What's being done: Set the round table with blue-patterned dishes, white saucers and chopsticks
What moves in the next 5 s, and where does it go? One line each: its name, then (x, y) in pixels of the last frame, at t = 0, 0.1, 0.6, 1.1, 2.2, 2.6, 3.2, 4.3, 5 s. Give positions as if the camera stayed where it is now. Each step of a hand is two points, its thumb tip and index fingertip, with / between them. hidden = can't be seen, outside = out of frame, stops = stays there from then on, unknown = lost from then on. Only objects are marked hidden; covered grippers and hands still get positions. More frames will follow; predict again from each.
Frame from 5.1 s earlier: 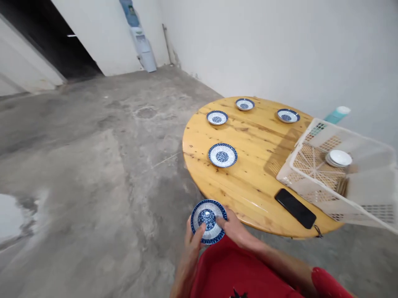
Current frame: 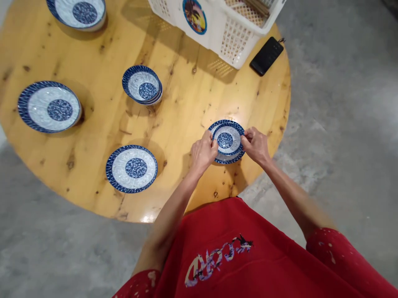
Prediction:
blue-patterned bowl: (142, 84) (142, 84) (142, 84) (142, 84) (126, 168) (128, 173) stops
left hand: (213, 141)/(214, 140) (214, 143)/(215, 141) (213, 140)/(210, 140) (127, 92)/(128, 98) (107, 179)/(107, 186) (111, 184)/(111, 191) (105, 181)/(106, 189) (158, 279)/(164, 274) outside
right hand: (242, 138)/(242, 137) (243, 140)/(242, 140) (241, 138)/(243, 139) (180, 89)/(182, 97) (141, 158)/(150, 161) (141, 165)/(150, 167) (135, 165)/(150, 167) (222, 232)/(224, 230) (108, 275)/(116, 269)

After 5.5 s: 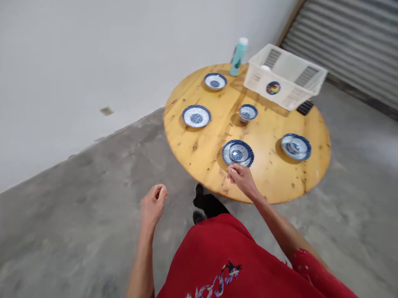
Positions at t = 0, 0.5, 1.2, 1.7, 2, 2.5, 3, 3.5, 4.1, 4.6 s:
blue-patterned bowl: (248, 112) (248, 112) (250, 112) (231, 103) (199, 111) (195, 113) stops
blue-patterned bowl: hidden hidden hidden (248, 113) (248, 113) (248, 113) (248, 113) (248, 113) (248, 113) (235, 110)
left hand: (165, 189)/(167, 191) (206, 125)/(205, 130) (241, 109)/(239, 111) (221, 98)/(217, 100) (193, 106)/(189, 102) (190, 107)/(187, 106) (190, 103)/(187, 106) (190, 92)/(188, 96) (219, 101)/(216, 104) (227, 101)/(226, 105)

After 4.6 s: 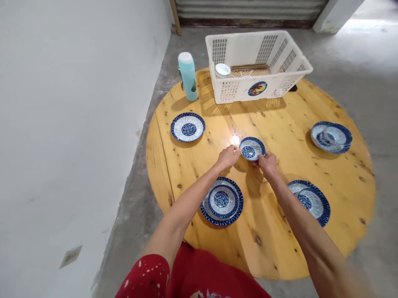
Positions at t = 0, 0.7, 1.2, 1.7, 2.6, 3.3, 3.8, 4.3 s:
blue-patterned bowl: (252, 149) (191, 127) (191, 127) (190, 128) (188, 122) stops
left hand: (240, 151)/(238, 152) (177, 122)/(180, 125) (179, 122)/(181, 124) (178, 123)/(181, 123) (200, 226)/(201, 228) outside outside outside

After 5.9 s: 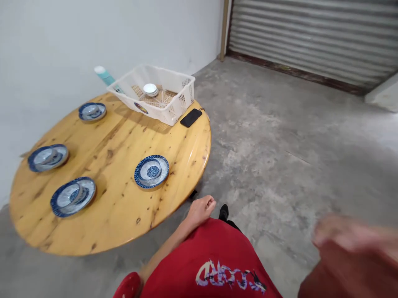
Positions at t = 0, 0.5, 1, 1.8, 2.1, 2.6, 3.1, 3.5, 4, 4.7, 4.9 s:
left hand: (214, 203)/(214, 207) (211, 175)/(212, 179) (197, 156)/(200, 161) (192, 132)/(194, 136) (191, 129)/(193, 133) (190, 130)/(192, 133) (191, 131)/(193, 135) stops

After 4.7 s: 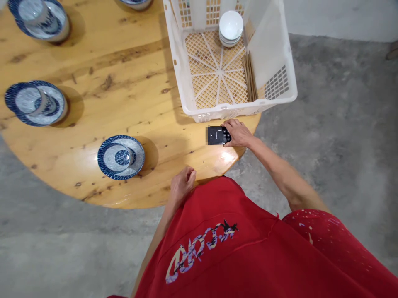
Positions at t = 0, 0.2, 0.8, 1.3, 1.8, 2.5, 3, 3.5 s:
black smartphone: (221, 135) (221, 135) (218, 139) (212, 148) (211, 152) stops
left hand: (195, 173)/(195, 174) (195, 173)/(195, 174) (208, 149)/(215, 153) (202, 143)/(218, 143) (198, 143)/(217, 147) stops
right hand: (224, 146)/(221, 127) (225, 145)/(221, 127) (216, 149)/(221, 134) (216, 143)/(217, 144) (221, 145)/(217, 146) (219, 148)/(212, 150) (222, 147)/(213, 151) (221, 144)/(213, 148)

